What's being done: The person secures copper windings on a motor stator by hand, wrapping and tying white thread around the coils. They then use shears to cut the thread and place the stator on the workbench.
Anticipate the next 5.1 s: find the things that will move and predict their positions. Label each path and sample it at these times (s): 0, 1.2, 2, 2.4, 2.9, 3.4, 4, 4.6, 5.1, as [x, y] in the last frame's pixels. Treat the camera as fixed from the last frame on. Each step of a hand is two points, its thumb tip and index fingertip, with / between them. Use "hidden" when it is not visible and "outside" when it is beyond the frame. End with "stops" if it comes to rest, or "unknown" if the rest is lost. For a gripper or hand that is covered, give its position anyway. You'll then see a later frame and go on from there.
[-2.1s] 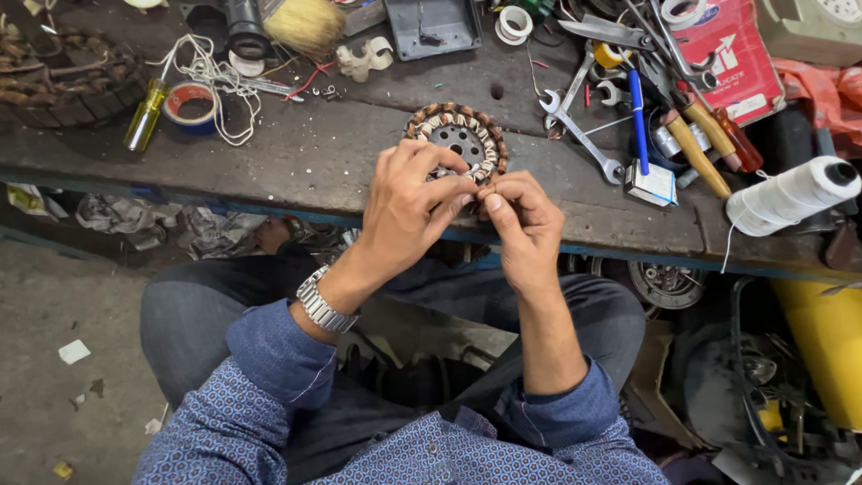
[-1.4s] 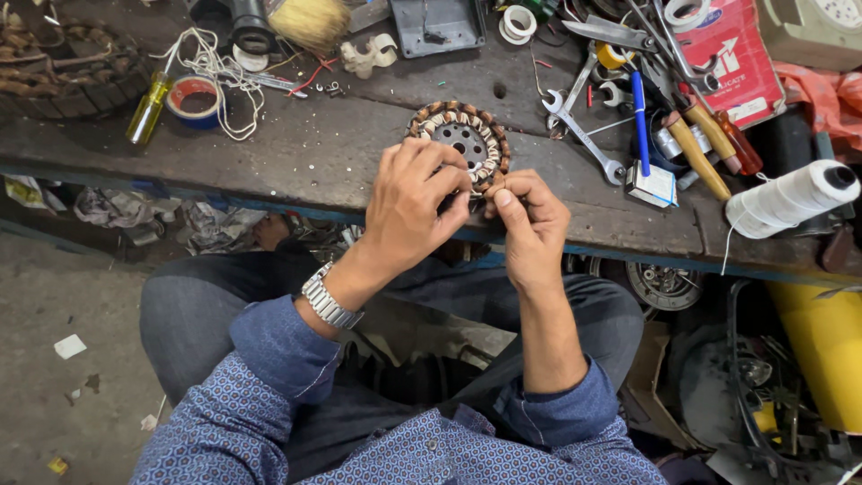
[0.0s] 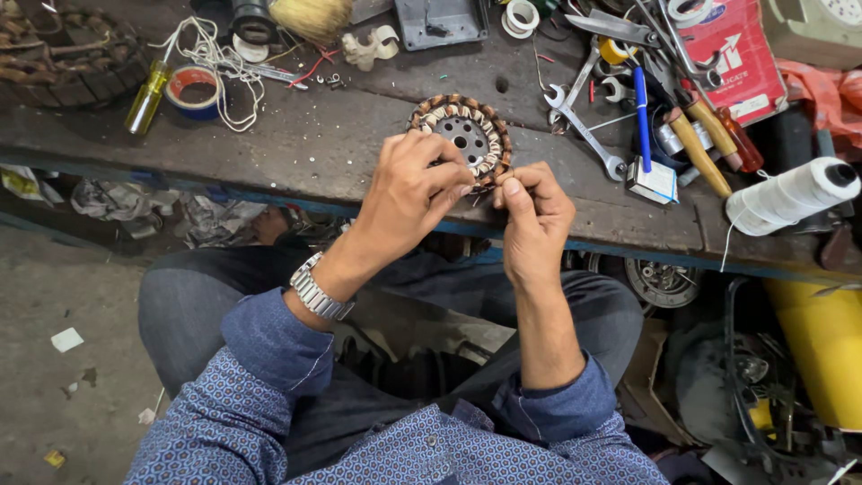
short white tying thread: [482, 190] [467, 201] [477, 196] [484, 199] [471, 201] [465, 206] [473, 207] [437, 206] [437, 206]
left hand: [467, 190]/[466, 184] [458, 204]/[475, 184] [454, 191]/[453, 177] [461, 195]/[464, 183] [458, 196]/[463, 181] [462, 201]/[478, 174] [464, 201]/[476, 183] [485, 221]/[493, 204] [442, 180]/[459, 173]
right hand: [508, 182]/[503, 184] [493, 215]/[484, 212] [512, 228]/[505, 225] [551, 193]/[539, 196] [522, 185]/[512, 194] [514, 191]/[502, 199] [513, 193]/[511, 204] [562, 176]/[558, 178] [545, 167]/[543, 173]

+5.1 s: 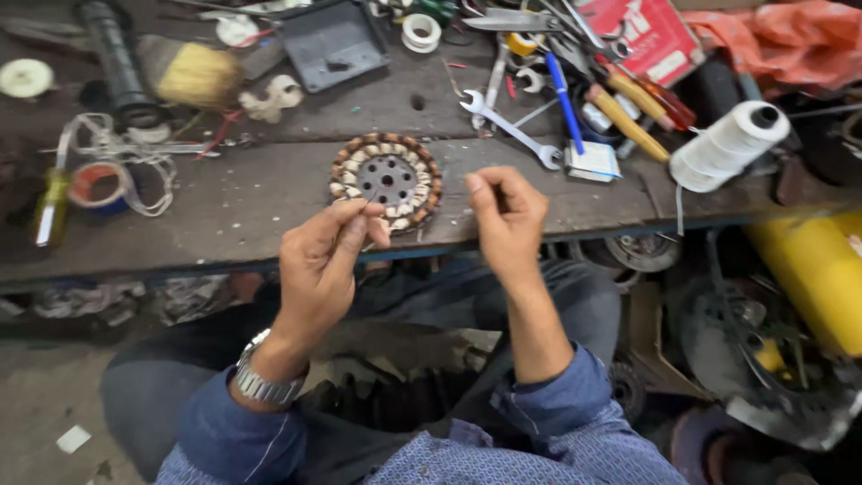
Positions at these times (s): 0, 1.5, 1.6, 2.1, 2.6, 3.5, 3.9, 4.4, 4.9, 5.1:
short white tying thread: [371, 244] [371, 244] [371, 244] [371, 244] [419, 223] [391, 230] [377, 237] [393, 229] [409, 236] [417, 236]
left hand: [363, 221]/[380, 210] [324, 151]/[336, 142] [327, 151]/[338, 142] [365, 175]/[362, 159] [409, 214]/[402, 210] [378, 190]/[384, 201] [371, 189]/[382, 200] [374, 195]/[383, 204] [390, 193]/[392, 197] [387, 192]/[381, 179]
right hand: [473, 178]/[474, 184] [485, 177]/[480, 185] [484, 177]/[479, 186] [478, 181]/[473, 187] [424, 226]/[425, 211] [408, 246]/[388, 244] [412, 245]/[383, 242] [391, 239]/[392, 229] [413, 234]/[422, 230] [442, 221]/[453, 217]

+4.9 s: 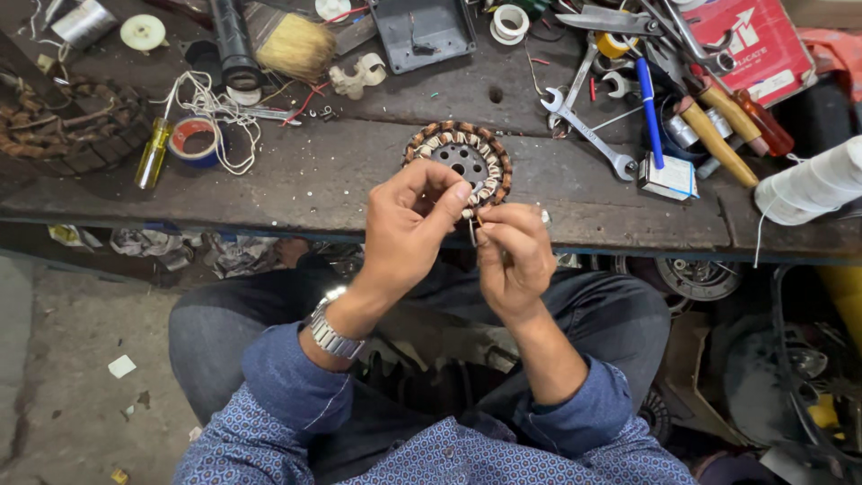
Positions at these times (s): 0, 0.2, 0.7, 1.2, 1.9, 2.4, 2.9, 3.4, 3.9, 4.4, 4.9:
short white tying thread: [471, 229] [479, 230] [493, 214] [491, 215] [487, 205] [476, 206] [468, 212] [478, 214] [485, 222] [495, 225] [485, 195]
left hand: [462, 184]/[462, 188] [461, 183]/[456, 169] [467, 205]/[473, 190] [470, 196]/[470, 190] [470, 200]/[466, 196] [463, 188]/[462, 178] [452, 181]/[449, 176] [469, 199]/[467, 187] [474, 204]/[469, 191] [496, 240]/[487, 231] [478, 207]/[459, 208]
right hand: [478, 228]/[490, 225] [508, 219]/[520, 216] [520, 191]/[523, 188] [510, 200]/[525, 192] [500, 204]/[506, 188] [489, 205]/[492, 191] [484, 230]/[481, 225] [493, 217]/[494, 197] [502, 201]/[505, 196] [506, 198]/[509, 190] [494, 201]/[498, 192]

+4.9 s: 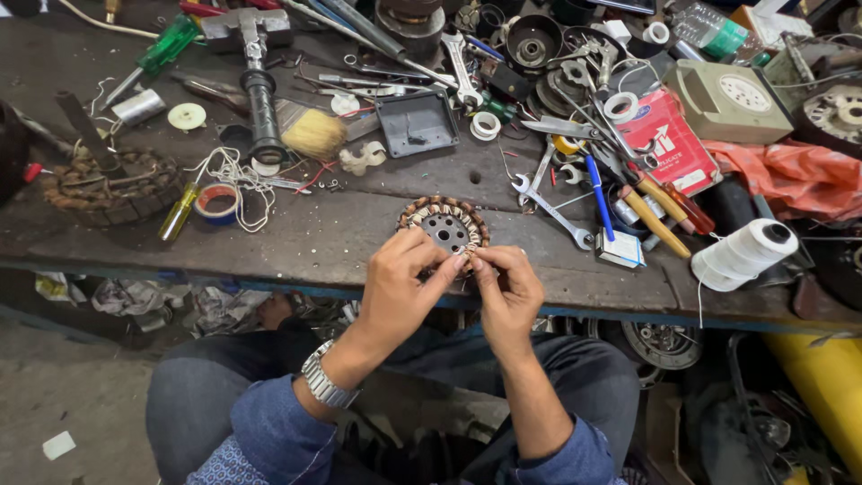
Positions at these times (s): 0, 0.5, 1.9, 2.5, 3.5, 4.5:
short white tying thread: [467, 256] [461, 258] [464, 266] [465, 265] [458, 264] [463, 278]
left hand: [462, 264]/[446, 265] [454, 261]/[444, 253] [455, 265]/[455, 257] [451, 270]/[464, 256] [456, 262]/[454, 254] [465, 273]/[478, 259]

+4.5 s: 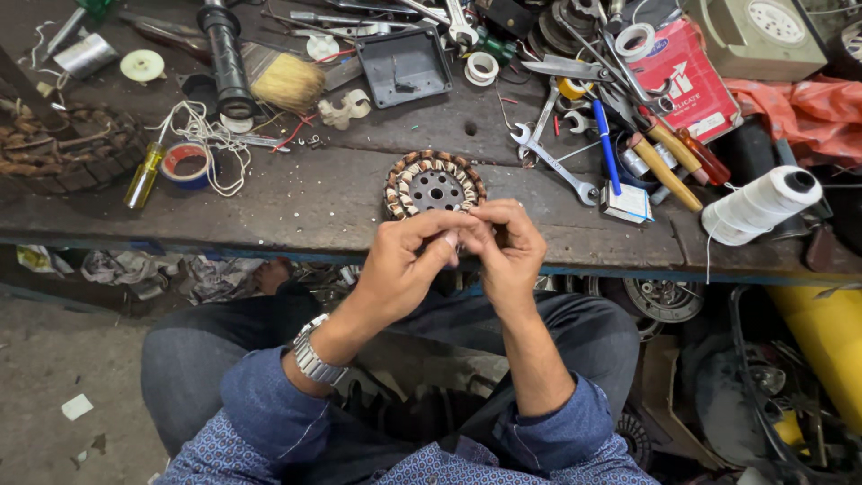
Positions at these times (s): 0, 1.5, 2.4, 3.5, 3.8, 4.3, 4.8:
short white tying thread: [458, 240] [450, 223] [443, 236] [459, 228] [456, 225] [451, 221] [456, 217]
left hand: [458, 235]/[473, 219] [439, 223]/[438, 210] [436, 215]/[431, 210] [454, 230]/[461, 212] [451, 229]/[460, 205] [445, 217]/[452, 197] [450, 219]/[449, 210]
right hand: [471, 220]/[474, 214] [472, 219]/[458, 209] [471, 229]/[451, 218] [459, 231]/[456, 216] [457, 232]/[461, 224] [475, 228]/[455, 222] [472, 228]/[458, 221]

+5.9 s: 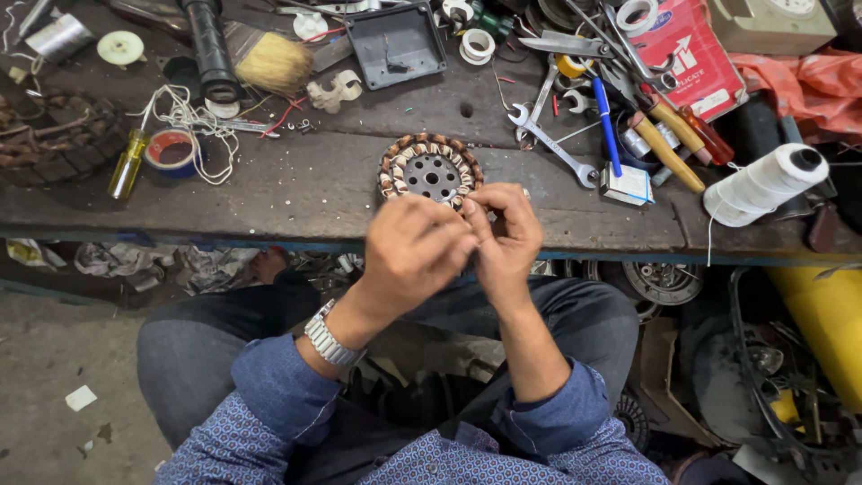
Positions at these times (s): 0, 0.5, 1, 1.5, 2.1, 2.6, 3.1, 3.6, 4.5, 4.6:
short white tying thread: [466, 214] [468, 229] [464, 223] [457, 233] [455, 232] [453, 233] [454, 234] [455, 231] [458, 222] [459, 215]
left hand: [473, 235]/[465, 223] [453, 216]/[454, 207] [443, 207]/[437, 198] [448, 215]/[441, 209] [436, 203]/[433, 197] [439, 206]/[434, 198] [441, 230]/[440, 207] [427, 220]/[429, 207] [448, 239]/[438, 215] [445, 228]/[441, 216]

